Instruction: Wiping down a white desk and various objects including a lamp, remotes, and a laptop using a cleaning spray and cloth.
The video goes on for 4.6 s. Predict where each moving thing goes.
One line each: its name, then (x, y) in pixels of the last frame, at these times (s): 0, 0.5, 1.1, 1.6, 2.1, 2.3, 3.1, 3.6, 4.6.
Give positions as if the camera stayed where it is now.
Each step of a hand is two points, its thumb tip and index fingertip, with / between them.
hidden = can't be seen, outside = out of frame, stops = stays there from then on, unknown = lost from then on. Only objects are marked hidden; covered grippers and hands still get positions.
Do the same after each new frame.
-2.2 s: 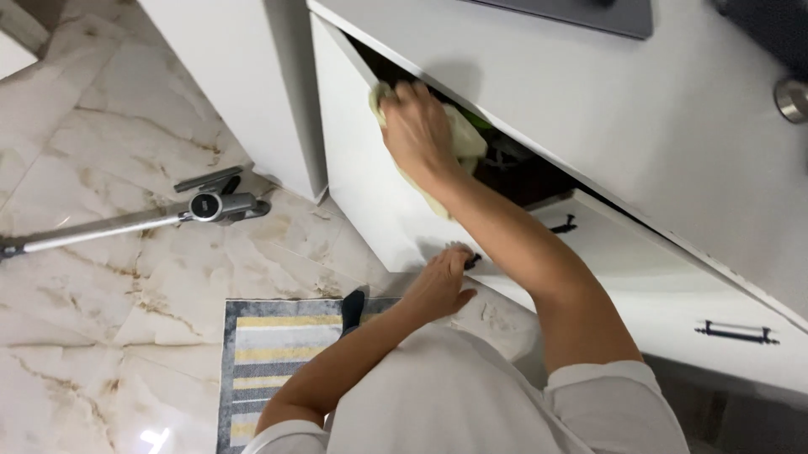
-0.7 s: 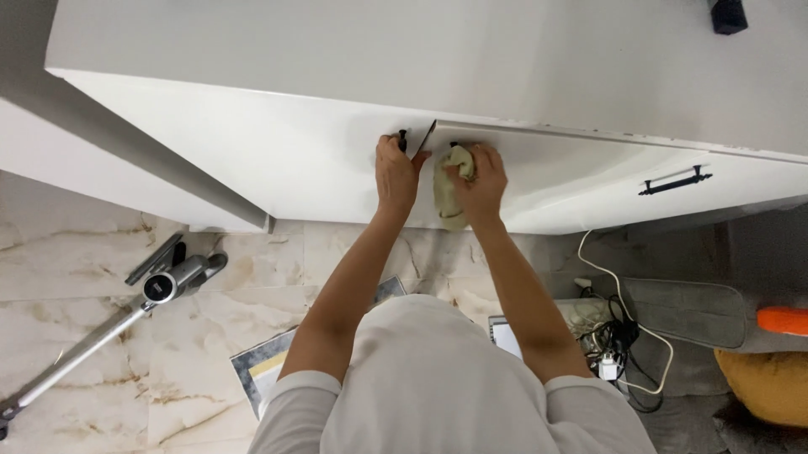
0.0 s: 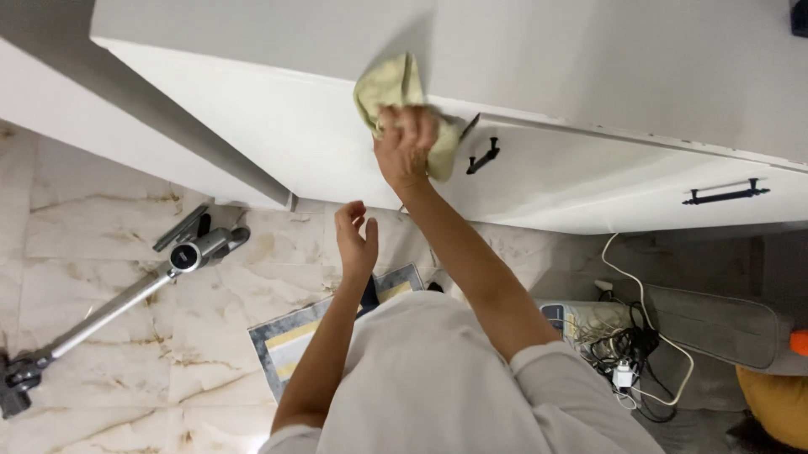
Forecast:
pale yellow-green cloth: (398, 101) (414, 202) (450, 166) (487, 171) (470, 261) (565, 249) (635, 207) (655, 248) (756, 208)
white cabinet door with black handle: (739, 199) (739, 199) (739, 199) (739, 199) (739, 199) (739, 199) (771, 222) (792, 226) (795, 232)
left hand: (371, 219)/(359, 203) (358, 229)/(349, 217) (430, 149)/(424, 129) (464, 150)/(461, 137) (460, 144)/(450, 136) (509, 160)/(505, 156) (712, 185)/(752, 155) (701, 233)/(734, 222) (709, 225)/(735, 220)
right hand: (378, 116)/(383, 107) (402, 210)/(404, 196) (423, 153)/(431, 162) (464, 166)/(488, 164) (490, 229)/(493, 233) (590, 245)/(597, 245) (645, 194)/(657, 197) (663, 234)/(677, 231) (724, 224)/(762, 215)

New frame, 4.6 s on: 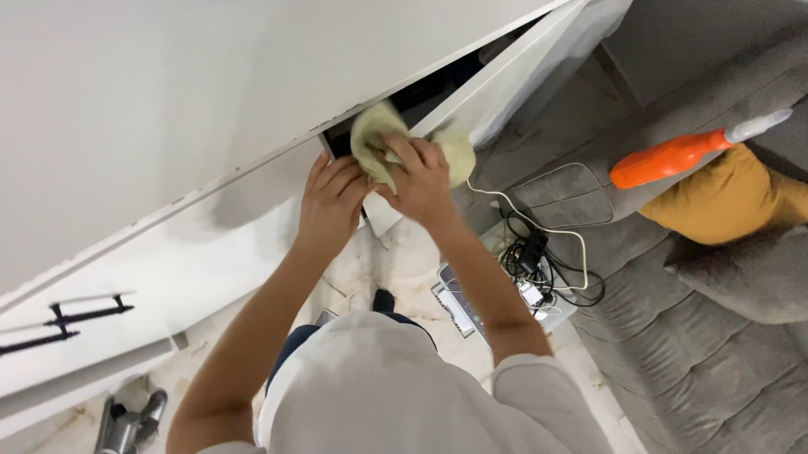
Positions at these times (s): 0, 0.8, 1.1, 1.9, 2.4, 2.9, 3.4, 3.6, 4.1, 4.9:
pale yellow-green cloth: (389, 141) (536, 49) (434, 148) (403, 216) (432, 118) (443, 212) (451, 282) (463, 299) (465, 233) (508, 192)
orange spray bottle: (682, 154) (682, 154) (682, 154) (682, 154) (682, 154) (682, 154) (682, 154) (682, 154) (682, 154) (617, 174)
white cabinet door with black handle: (486, 107) (469, 119) (475, 106) (419, 181) stops
left hand: (365, 187)/(374, 170) (388, 190)/(386, 186) (367, 168)/(373, 161) (343, 156)/(348, 126) (306, 191)/(295, 198) (287, 193)/(273, 196) (413, 314)/(414, 276) (440, 337)/(431, 270) (446, 214)/(456, 197) (500, 193)/(512, 178)
right hand: (378, 175)/(401, 142) (548, 25)/(572, 4) (421, 147)/(426, 127) (402, 203)/(411, 195) (449, 103)/(454, 73) unknown

